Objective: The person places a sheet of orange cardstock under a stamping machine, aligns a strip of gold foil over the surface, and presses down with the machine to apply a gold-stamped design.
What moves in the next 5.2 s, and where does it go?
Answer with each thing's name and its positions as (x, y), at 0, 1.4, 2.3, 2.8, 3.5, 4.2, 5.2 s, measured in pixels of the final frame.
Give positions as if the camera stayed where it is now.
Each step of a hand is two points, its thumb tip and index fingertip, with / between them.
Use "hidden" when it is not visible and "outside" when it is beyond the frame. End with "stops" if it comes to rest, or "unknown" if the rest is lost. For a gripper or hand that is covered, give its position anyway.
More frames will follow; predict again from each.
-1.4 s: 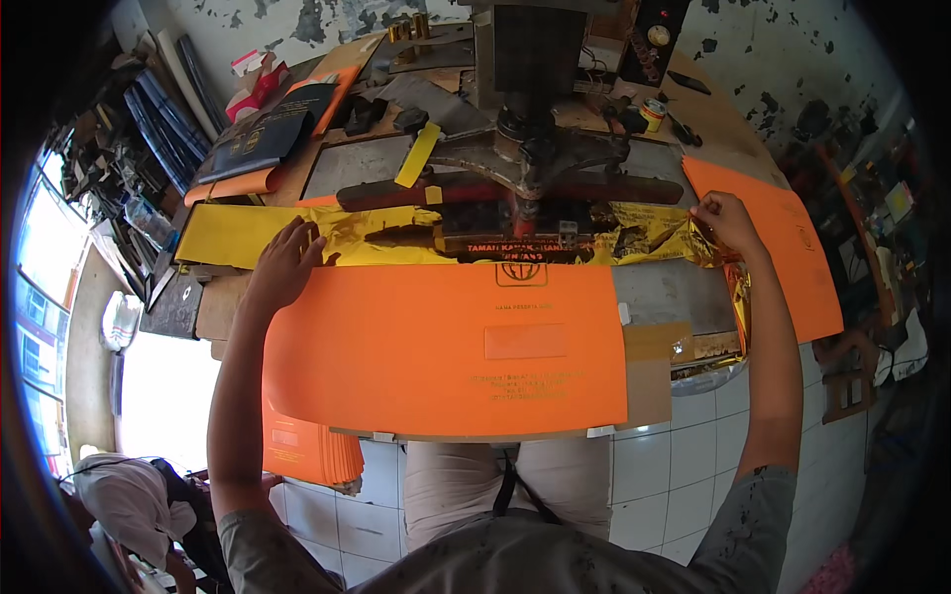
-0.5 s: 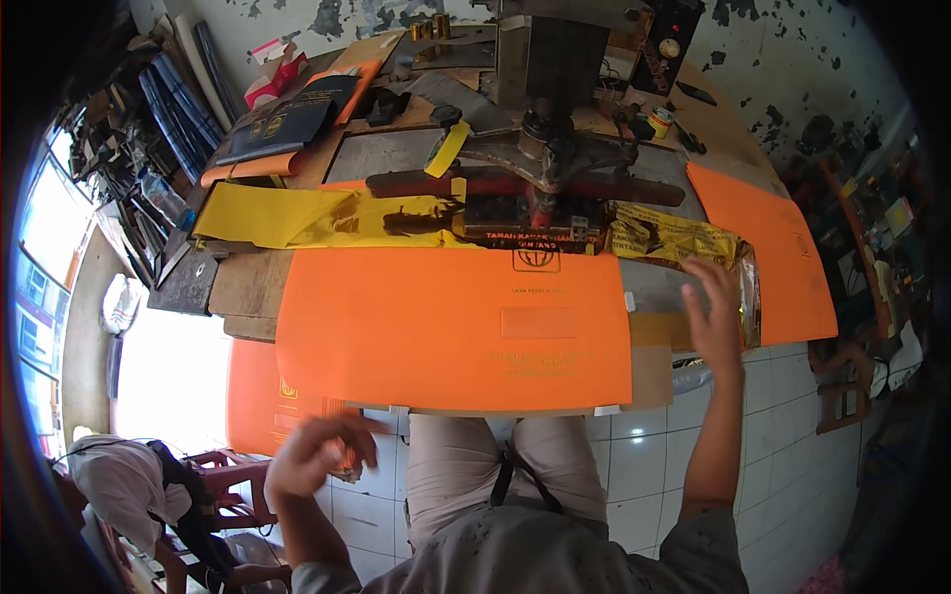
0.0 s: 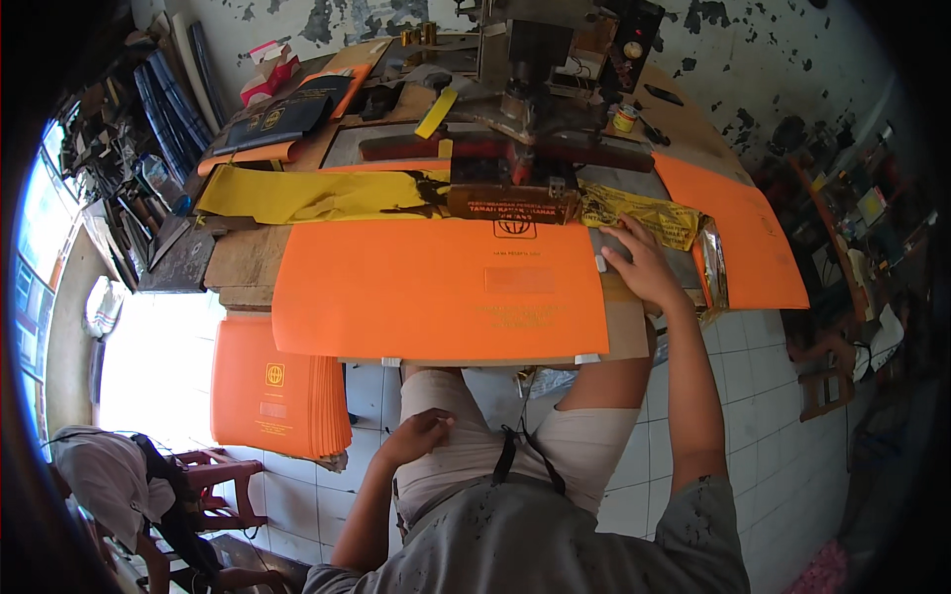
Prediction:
gold foil strip: (483, 200) (463, 253) (425, 324) (424, 318) (424, 321) (413, 309) (309, 438)
left hand: (451, 422)/(451, 420) (564, 413)/(575, 369) (568, 451)/(583, 435) (574, 463)/(589, 441) (575, 469)/(589, 447) (558, 478)/(575, 439) (253, 442)/(242, 431)
right hand: (605, 252)/(606, 230) (633, 341)/(637, 304) (610, 400)/(630, 347) (619, 394)/(626, 356) (625, 392)/(627, 367) (614, 396)/(613, 374) (630, 346)/(634, 328)

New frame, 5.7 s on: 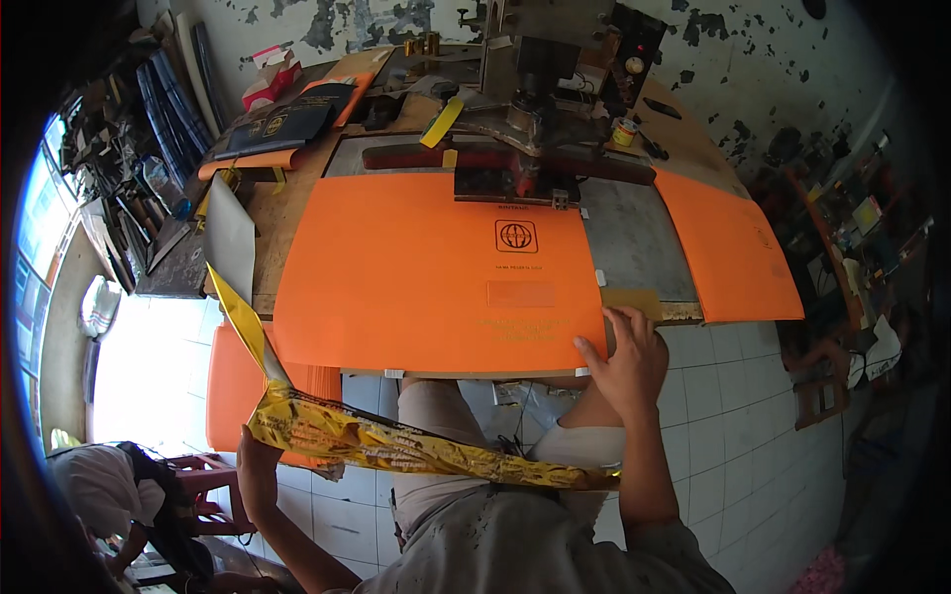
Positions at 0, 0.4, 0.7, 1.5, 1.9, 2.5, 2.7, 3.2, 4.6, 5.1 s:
gold foil strip: (327, 431) (348, 431) (388, 431) stops
orange cardstock sheet: (446, 272) (443, 273) (444, 271) (438, 270) (437, 268) (439, 265) (441, 272) (430, 348) (431, 324) (436, 323)
left hand: (244, 427)/(260, 422) (286, 430)/(310, 446) (295, 368)/(278, 348) (269, 325)/(250, 307) (257, 311)/(230, 292) (252, 309)/(229, 289) (244, 311)/(223, 289) (223, 418)/(203, 385) (462, 376)/(450, 324) (464, 374)/(450, 323)
right hand: (580, 342)/(607, 309) (582, 338)/(605, 309) (580, 336)/(602, 309) (582, 321)/(592, 297) (593, 305)/(595, 282) (608, 288)/(610, 263) (614, 294)/(617, 267) (602, 423)/(606, 400) (499, 326)/(500, 268) (473, 342)/(468, 281)

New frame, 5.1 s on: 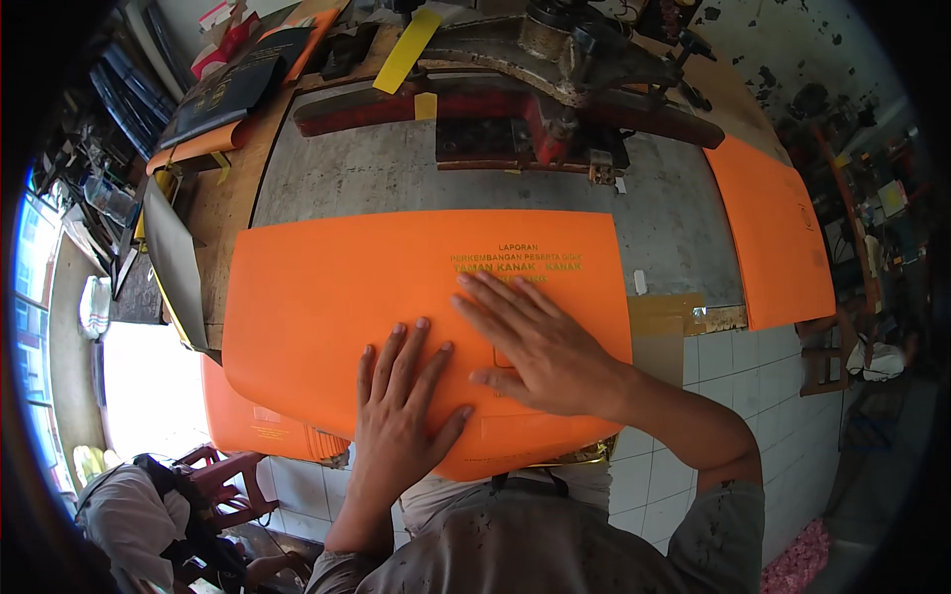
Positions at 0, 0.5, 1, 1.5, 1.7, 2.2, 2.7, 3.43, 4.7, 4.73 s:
orange cardstock sheet: (428, 336) (427, 338) (431, 333) (436, 333) (435, 333) (434, 335) (434, 336) (430, 347) (472, 318) (473, 318)
right hand: (474, 379)/(464, 295) (494, 366)/(490, 282) (525, 320)/(550, 242) (548, 315)/(586, 243) (487, 426)/(477, 336) (515, 360)/(531, 278) (447, 347)/(456, 263) (597, 359)/(630, 309) (686, 349)/(697, 315) (686, 349)/(698, 315)

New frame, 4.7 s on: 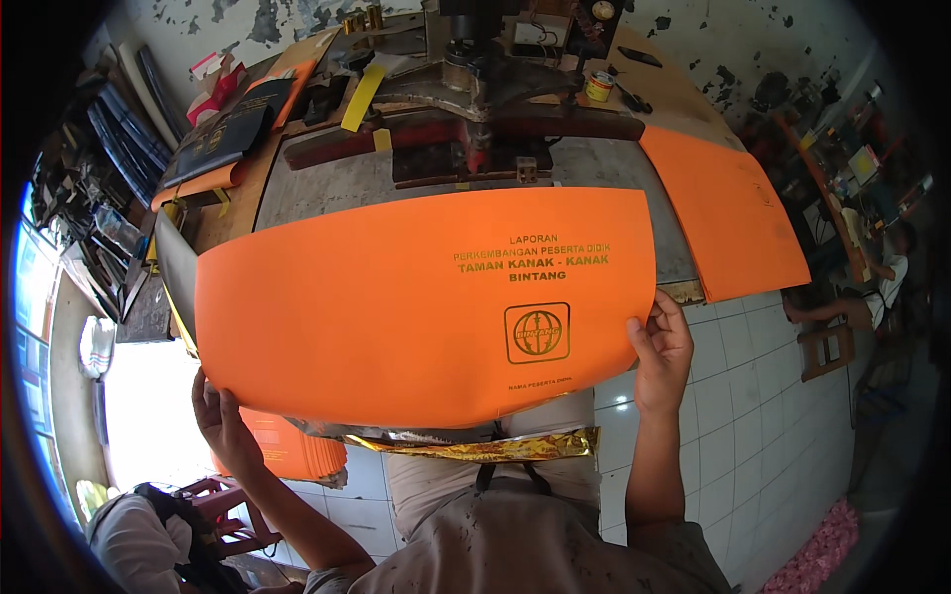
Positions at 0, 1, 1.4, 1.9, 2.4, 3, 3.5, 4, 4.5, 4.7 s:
orange cardstock sheet: (431, 304) (452, 308) (456, 310) (460, 310) (659, 300) (730, 218) stops
left hand: (223, 390)/(206, 365) (227, 384)/(212, 360) (230, 385)/(215, 360) (231, 384)/(216, 359) (517, 386)/(518, 341) (477, 506)/(496, 472) (449, 500)/(461, 472) (333, 462)/(342, 435) (301, 434)/(283, 433) (320, 439)/(293, 438)
right hand: (633, 318)/(643, 288) (659, 339)/(673, 304) (662, 343)/(677, 307) (666, 344)/(682, 308) (809, 220)/(811, 204) (720, 235)/(731, 213) (780, 320)/(751, 321) unknown

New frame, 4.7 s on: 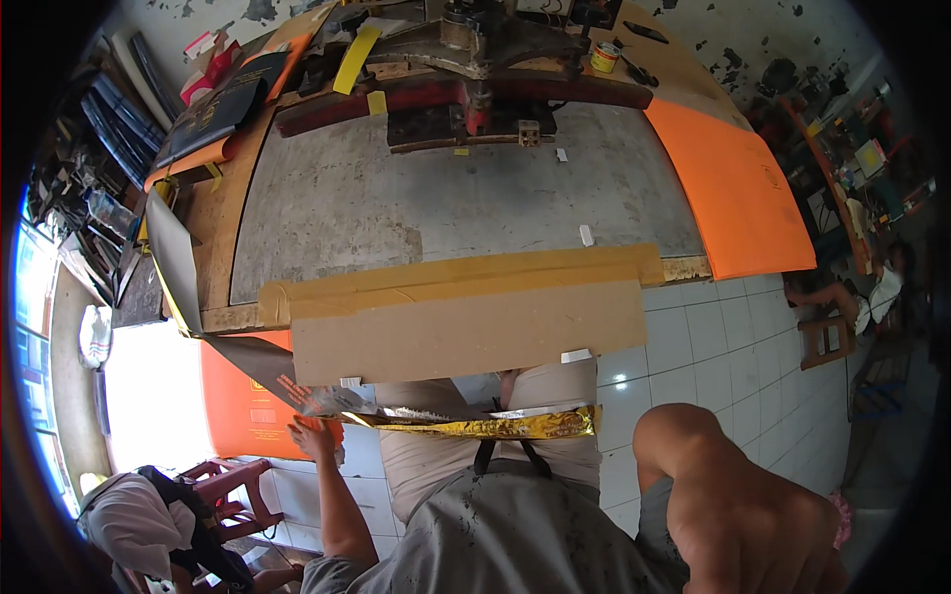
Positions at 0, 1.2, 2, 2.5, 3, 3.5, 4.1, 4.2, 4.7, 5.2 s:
orange cardstock sheet: (250, 404) (250, 404) (245, 394) (245, 396) (240, 396) (237, 396) (217, 476) (203, 505) (329, 310) (414, 315)
left hand: (318, 416)/(291, 415) (314, 416)/(292, 412) (273, 411)/(272, 420) (302, 401)/(284, 392) (300, 401)/(293, 395) (277, 399)/(282, 404) (249, 472)/(224, 475) (277, 470)/(248, 461) (461, 417)/(449, 369) (251, 403)/(220, 387)

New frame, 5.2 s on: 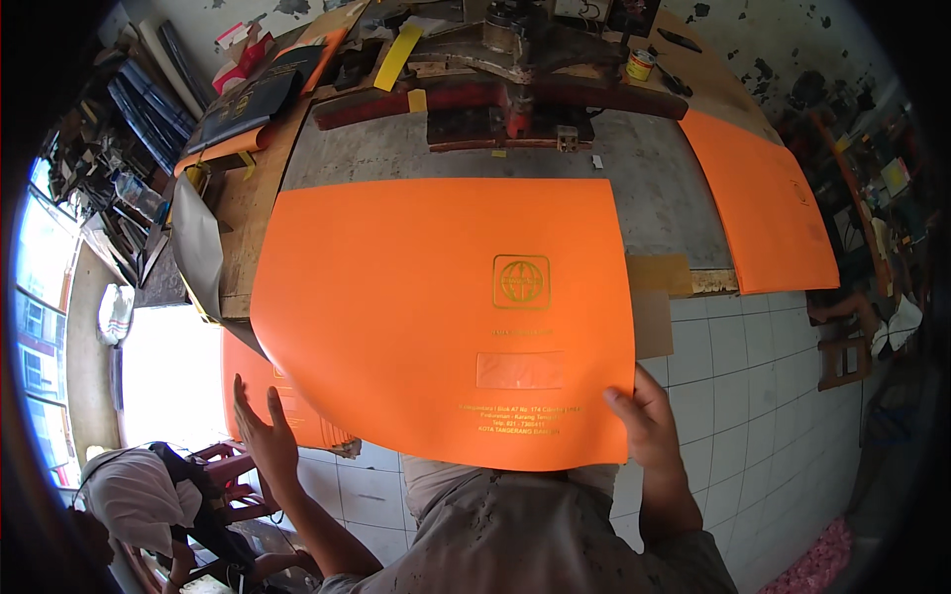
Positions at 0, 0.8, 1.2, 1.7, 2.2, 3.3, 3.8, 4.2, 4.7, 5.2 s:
orange cardstock sheet: (446, 315) (442, 267) (450, 259) (452, 253) (456, 254) (437, 259) (435, 262) (439, 258) (442, 254) (444, 249)
left hand: (272, 392)/(242, 374) (354, 317)/(338, 275) (349, 321)/(328, 273) (340, 338)/(324, 292) (346, 344)/(329, 298) (386, 351)/(377, 310) (395, 369)/(384, 329) (395, 370)/(384, 335) (385, 353)/(371, 321) (384, 355)/(371, 316)
right hand: (607, 390)/(595, 361) (609, 304)/(615, 277) (615, 323)/(616, 291) (612, 344)/(613, 306) (618, 350)/(618, 314) (610, 326)/(617, 275) (613, 345)/(625, 295) (615, 343)/(624, 300) (611, 348)/(617, 295) (608, 355)/(616, 303)

